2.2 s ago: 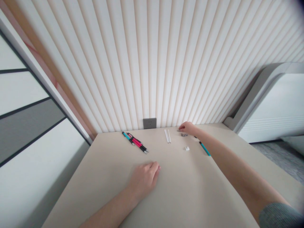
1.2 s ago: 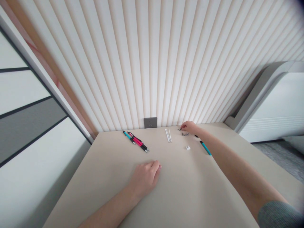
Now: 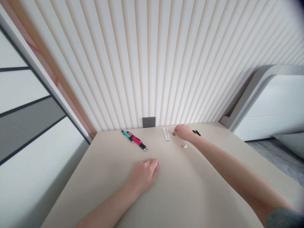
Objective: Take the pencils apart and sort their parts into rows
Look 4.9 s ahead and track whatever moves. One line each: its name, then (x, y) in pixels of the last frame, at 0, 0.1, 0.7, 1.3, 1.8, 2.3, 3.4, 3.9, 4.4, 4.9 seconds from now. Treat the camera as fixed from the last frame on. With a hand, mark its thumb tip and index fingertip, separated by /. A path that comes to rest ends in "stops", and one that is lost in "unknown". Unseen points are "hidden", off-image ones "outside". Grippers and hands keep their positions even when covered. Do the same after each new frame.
right hand: (175, 131)/(176, 133) (180, 129)/(180, 131) (181, 133)/(181, 132) (179, 132)/(180, 133) (176, 131)/(177, 133) (176, 138)/(171, 134) (178, 136)/(175, 136) (177, 136)/(175, 136) (176, 136)/(173, 134) (175, 136)/(172, 135)

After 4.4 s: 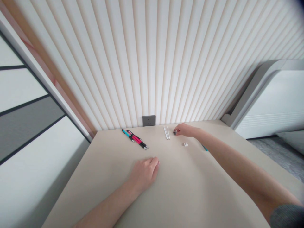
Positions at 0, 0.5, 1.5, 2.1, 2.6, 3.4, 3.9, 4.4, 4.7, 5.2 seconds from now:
white pencil barrel with black end: hidden hidden hidden (159, 167) (161, 155) (170, 151) (171, 153) (171, 155) (168, 160) (168, 161)
left hand: (158, 163)/(156, 167) (158, 163)/(156, 167) (158, 163)/(156, 168) (159, 166)/(163, 162) (157, 158)/(158, 157) (159, 161)/(160, 161) (158, 160)/(161, 160) (158, 161)/(160, 160) (159, 162)/(159, 162) (160, 164)/(159, 165)
right hand: (176, 135)/(173, 133) (175, 135)/(172, 134) (175, 134)/(172, 132) (159, 171)/(153, 162) (165, 158)/(163, 156) (173, 150)/(169, 148) (169, 155)/(165, 148) (167, 156)/(164, 149) (165, 162)/(161, 158) (163, 166)/(160, 167)

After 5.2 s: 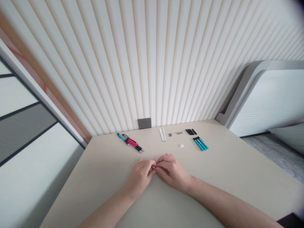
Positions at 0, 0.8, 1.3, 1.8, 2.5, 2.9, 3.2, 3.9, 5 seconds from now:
white pencil barrel with black end: (164, 164) (164, 166) (165, 165) (164, 166) (165, 167) (164, 166) (165, 167) (165, 163) (207, 138)
left hand: (155, 168)/(154, 169) (155, 168)/(155, 166) (155, 167)/(159, 164) (155, 167)/(158, 166) (155, 166)/(159, 166) (154, 166)/(158, 166) (154, 167)/(158, 166) (156, 167)/(157, 167) (154, 166)/(158, 165)
right hand: (158, 169)/(155, 171) (167, 155)/(168, 159) (186, 142)/(187, 146) (185, 143)/(183, 142) (186, 144)/(183, 144) (186, 144)/(183, 144) (186, 145)/(183, 145) (170, 161)/(165, 158) (208, 140)/(207, 140)

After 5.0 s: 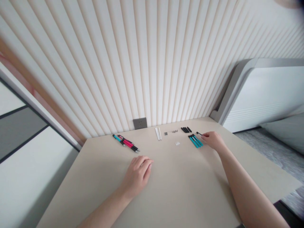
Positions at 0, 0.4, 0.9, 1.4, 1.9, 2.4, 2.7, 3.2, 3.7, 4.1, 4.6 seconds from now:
pink mechanical pencil: (128, 144) (128, 144) (128, 144) (128, 144) (128, 144) (127, 148) (126, 149) (124, 158) (135, 158) (138, 163) (139, 167)
left hand: (149, 166)/(154, 164) (150, 166)/(154, 166) (150, 166)/(154, 165) (150, 166)/(154, 165) (138, 159)/(141, 152) (129, 162)/(138, 153) (130, 159)/(136, 157) (133, 161)/(139, 158) (138, 160)/(143, 159) (145, 163)/(145, 163) (145, 167)/(146, 165)
right hand: (203, 137)/(202, 137) (202, 138)/(201, 138) (201, 139)/(200, 138) (202, 138)/(199, 137) (202, 135)/(200, 133) (167, 152)/(161, 151) (159, 164)/(153, 165) (158, 165)/(153, 166) (145, 159)/(143, 159) (147, 157)/(150, 168) (151, 163)/(153, 169)

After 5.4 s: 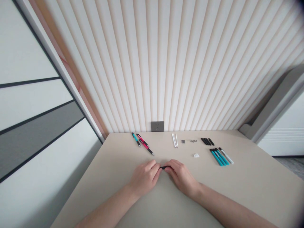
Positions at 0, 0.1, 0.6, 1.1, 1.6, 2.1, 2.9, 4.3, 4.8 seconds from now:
left hand: (160, 170)/(160, 169) (160, 168)/(159, 169) (161, 170)/(161, 169) (159, 167)/(160, 167) (158, 166)/(159, 166) (158, 166)/(158, 166) (158, 165)/(158, 165) (159, 165)/(159, 166) (163, 172)/(166, 169)
right hand: (166, 167)/(163, 170) (166, 167)/(163, 168) (166, 168)/(164, 173) (168, 163)/(164, 167) (168, 162)/(165, 163) (168, 162)/(165, 163) (202, 138)/(199, 137) (192, 141)/(185, 137) (171, 168)/(168, 174)

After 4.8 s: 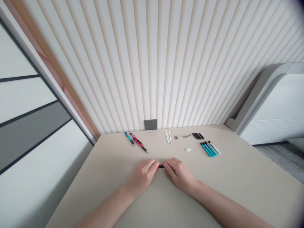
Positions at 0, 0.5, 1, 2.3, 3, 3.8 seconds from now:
pink mechanical pencil: (155, 167) (157, 170) (159, 174) (159, 173) (158, 170) (158, 170)
black pencil grip: (162, 167) (164, 168) (165, 173) (164, 172) (166, 168) (166, 168)
left hand: (158, 168)/(160, 165) (159, 171)/(160, 171) (159, 175)/(163, 172) (161, 175)/(161, 175) (159, 171)/(159, 172) (159, 171)/(159, 172)
right hand: (165, 164)/(163, 170) (167, 166)/(169, 177) (166, 173)/(169, 183) (166, 173)/(168, 174) (167, 171)/(167, 168) (167, 169)/(166, 170)

